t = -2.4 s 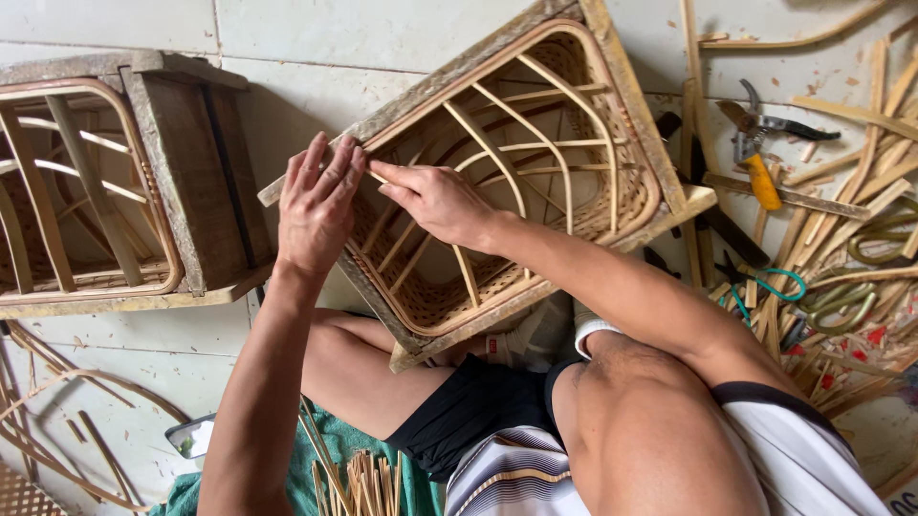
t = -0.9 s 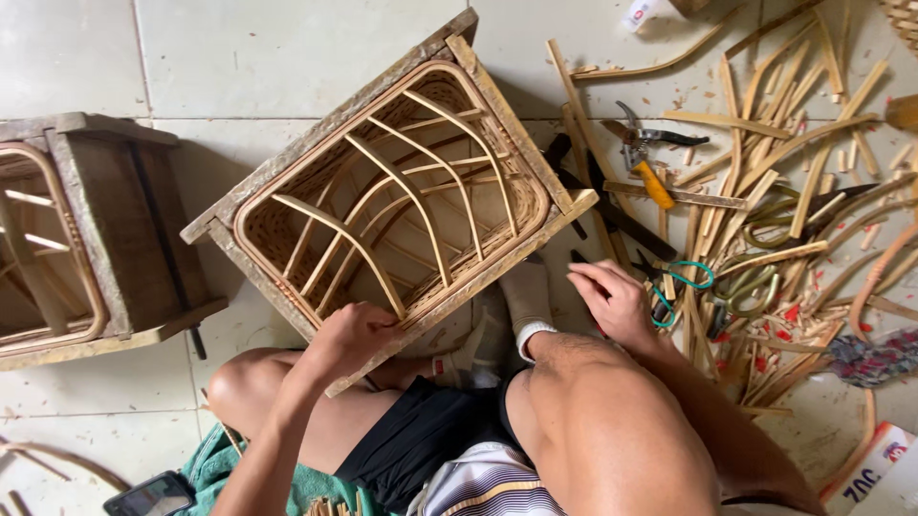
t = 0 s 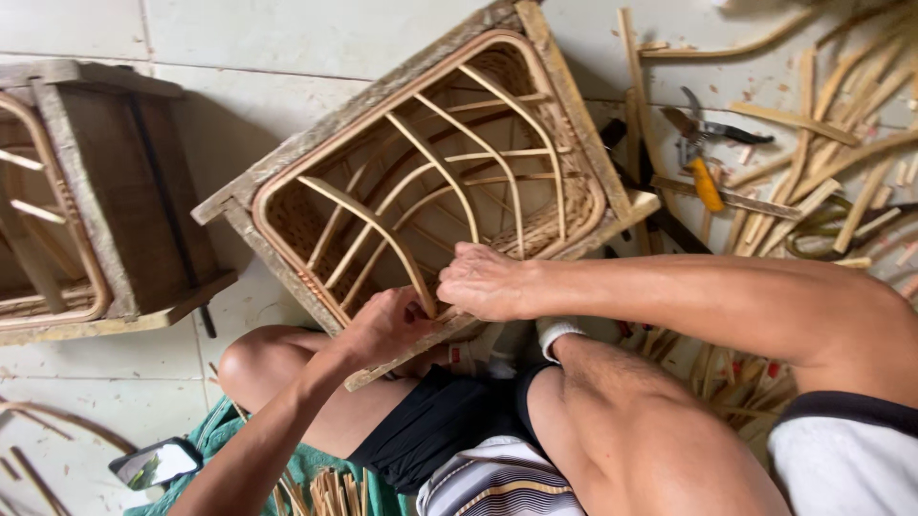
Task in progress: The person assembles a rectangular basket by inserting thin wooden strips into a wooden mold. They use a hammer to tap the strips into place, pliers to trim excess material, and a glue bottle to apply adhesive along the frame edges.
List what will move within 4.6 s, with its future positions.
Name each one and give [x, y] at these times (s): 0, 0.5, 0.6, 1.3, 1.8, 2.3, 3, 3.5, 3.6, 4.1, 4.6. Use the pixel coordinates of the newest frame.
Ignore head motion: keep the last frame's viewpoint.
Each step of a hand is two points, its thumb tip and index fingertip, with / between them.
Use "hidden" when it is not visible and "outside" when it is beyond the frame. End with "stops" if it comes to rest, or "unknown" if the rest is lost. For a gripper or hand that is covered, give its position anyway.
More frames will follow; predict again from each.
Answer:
rectangular wooden mold with woven basket: [427, 183] [390, 195] [384, 191] [439, 175] [452, 171] [450, 172] [441, 177] [415, 194] stops
red-handled pliers: hidden [635, 306] [635, 306] [671, 279] [604, 270] [414, 297] [404, 306] [585, 221] [649, 243] [630, 263] [642, 269]
left hand: [435, 328]/[426, 314] [364, 357]/[364, 341] [357, 357]/[356, 342] [404, 371]/[408, 380] [451, 319]/[459, 320] [445, 309]/[455, 304] [452, 311]/[459, 305] [458, 337]/[469, 340] [478, 361]/[473, 354] [445, 338]/[462, 305] [446, 338]/[443, 311]
right hand: [456, 307]/[463, 303] [674, 283]/[682, 260] [643, 313]/[659, 289] [658, 292]/[659, 286] [657, 303]/[659, 304] [470, 281]/[442, 264] [440, 294]/[442, 267] [594, 257]/[602, 240] [642, 275]/[659, 262] [629, 290]/[640, 278] [636, 288]/[641, 280]

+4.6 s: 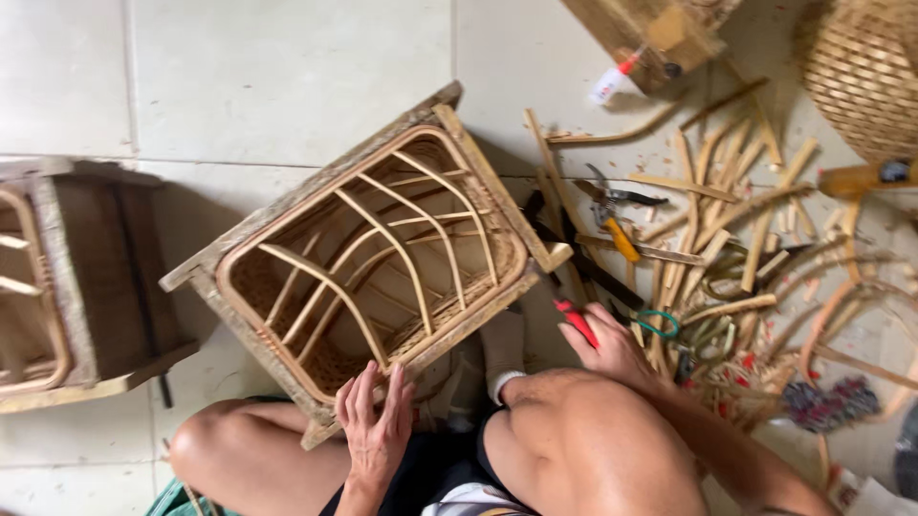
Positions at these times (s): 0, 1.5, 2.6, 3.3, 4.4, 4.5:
rectangular wooden mold with woven basket: [373, 261] [346, 257] [369, 238] [392, 219] [385, 233] [387, 235]
red-handled pliers: [572, 315] [549, 327] stops
dark metal-headed hammer: [585, 264] [548, 252] [479, 329] [274, 312] [209, 221] [215, 226]
left hand: [400, 393]/[394, 363] [359, 388]/[336, 361] [272, 380]/[262, 360] [247, 371]/[269, 346] [283, 333]/[261, 312] [284, 335]/[261, 315]
right hand: [569, 333]/[574, 325] [559, 276]/[570, 248] [491, 342]/[469, 308] [292, 332]/[263, 295] [225, 236]/[197, 197] [231, 240]/[205, 201]

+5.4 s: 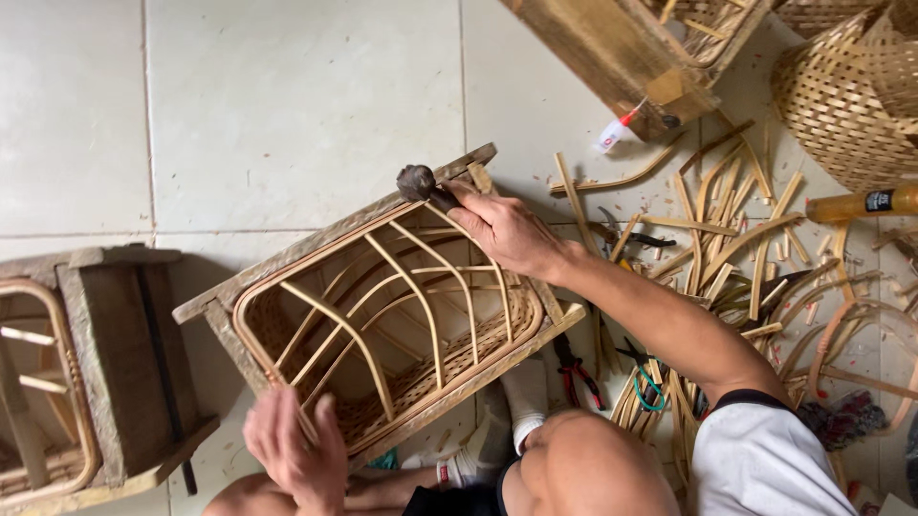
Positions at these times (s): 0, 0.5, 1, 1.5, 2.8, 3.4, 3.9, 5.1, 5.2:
rectangular wooden mold with woven basket: [390, 318] [381, 316] [383, 317] [361, 274] [400, 246] [404, 246] [409, 240] [395, 243] [396, 243]
dark metal-headed hammer: [449, 201] [501, 185] [461, 181] [494, 142] [569, 298] [506, 161] [482, 110] [594, 329] [585, 331]
left hand: [340, 399]/[292, 388] [406, 432]/[370, 401] [405, 426]/[369, 399] [345, 386]/[308, 357] [327, 292]/[302, 267] [376, 383]/[349, 361] [384, 377]/[354, 354] [437, 407]/[410, 380] [437, 402]/[416, 374]
right hand: [458, 210]/[446, 181] [502, 194]/[489, 182] [468, 190]/[462, 191] [484, 156]/[493, 159] [557, 301]/[558, 299] [508, 168]/[495, 166] [469, 108]/[468, 122] [586, 347]/[578, 327] [586, 341]/[579, 319]

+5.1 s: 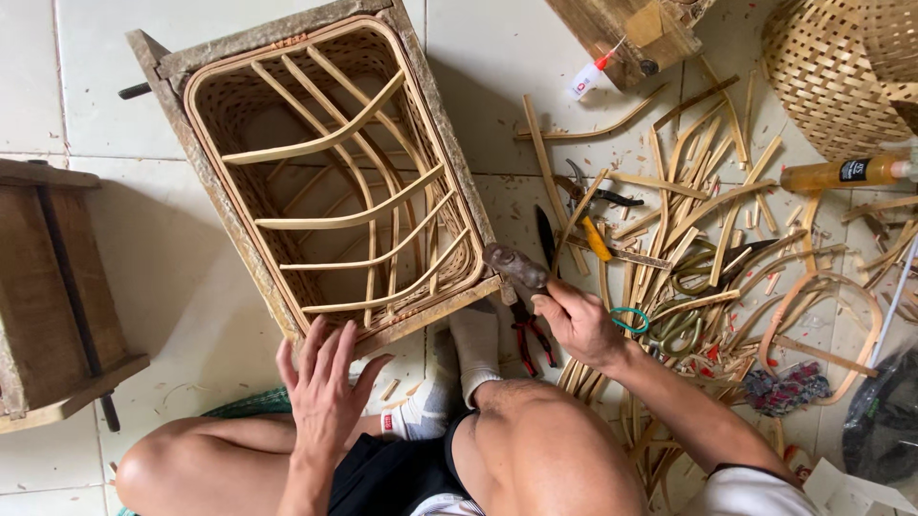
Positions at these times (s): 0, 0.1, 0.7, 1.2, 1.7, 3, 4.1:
red-handled pliers: [528, 331] [528, 331] [528, 331] [528, 331] [528, 331] [537, 324] [459, 274]
dark metal-headed hammer: [542, 284] [533, 285] [524, 301] [571, 330] [578, 337] [620, 343] [620, 343]
left hand: [374, 355]/[343, 325] [375, 350]/[352, 320] [364, 344]/[336, 322] [371, 354]/[365, 336] [412, 301]/[410, 297] [406, 358]/[412, 361] [404, 331]/[401, 330]
right hand: [533, 302]/[527, 281] [534, 296]/[528, 273] [533, 313]/[531, 300] [560, 331]/[571, 311] [566, 334]/[579, 320] [534, 351]/[549, 327] [511, 259]/[509, 245]

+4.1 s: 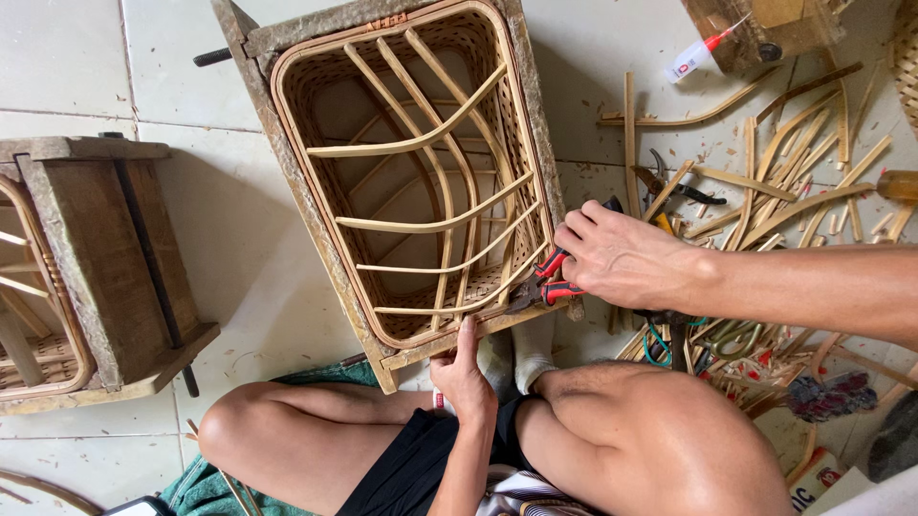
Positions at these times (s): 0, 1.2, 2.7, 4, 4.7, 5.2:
rectangular wooden mold with woven basket: [412, 172] [432, 161] [378, 190] [430, 189] stops
red-handled pliers: [542, 287] [433, 299] [583, 260] stops
small white glue bottle with red cap: [693, 57] [693, 57] [706, 67] [449, 52] [384, 30] [422, 24]
left hand: [466, 324]/[461, 319] [450, 298]/[455, 300] [382, 329]/[363, 316] [352, 291]/[337, 276] [312, 112]/[235, 69] [312, 117]/[233, 70]
right hand: [595, 271]/[594, 255] [482, 272]/[467, 248] [682, 43]/[709, 66] [447, 84]/[447, 38] [399, 52]/[386, 5] [433, 38]/outside

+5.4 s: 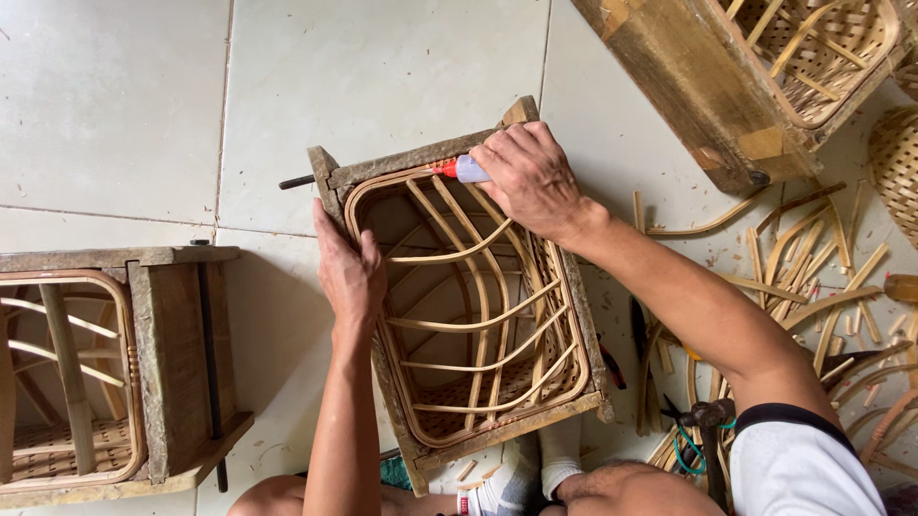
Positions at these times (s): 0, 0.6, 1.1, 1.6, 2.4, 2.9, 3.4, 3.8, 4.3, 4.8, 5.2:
rectangular wooden mold with woven basket: [466, 298] [461, 302] [459, 302] [457, 301] [457, 301] [449, 300] [444, 298] [445, 297] [444, 293] [441, 290] [438, 283]
small white glue bottle with red cap: [469, 169] [502, 167] [526, 157] [537, 152] [552, 156] [559, 213] [552, 234] [560, 247] [566, 273] [578, 313] [590, 363]
left hand: [367, 231]/[307, 196] [361, 237]/[305, 200] [356, 243]/[301, 205] [356, 241]/[301, 202] [357, 239]/[303, 200] [350, 244]/[297, 207] [343, 244]/[292, 208] [346, 239]/[293, 202] [346, 241]/[293, 206] [342, 238]/[292, 202] [339, 234]/[289, 197]
right hand: [478, 176]/[476, 149] [512, 174]/[511, 146] [531, 161]/[531, 138] [544, 154]/[544, 132] [554, 168]/[557, 142] [562, 225]/[568, 212] [561, 235]/[555, 243] [570, 247]/[561, 254] [575, 273]/[570, 281] [585, 314]/[583, 321] [597, 365]/[594, 369]

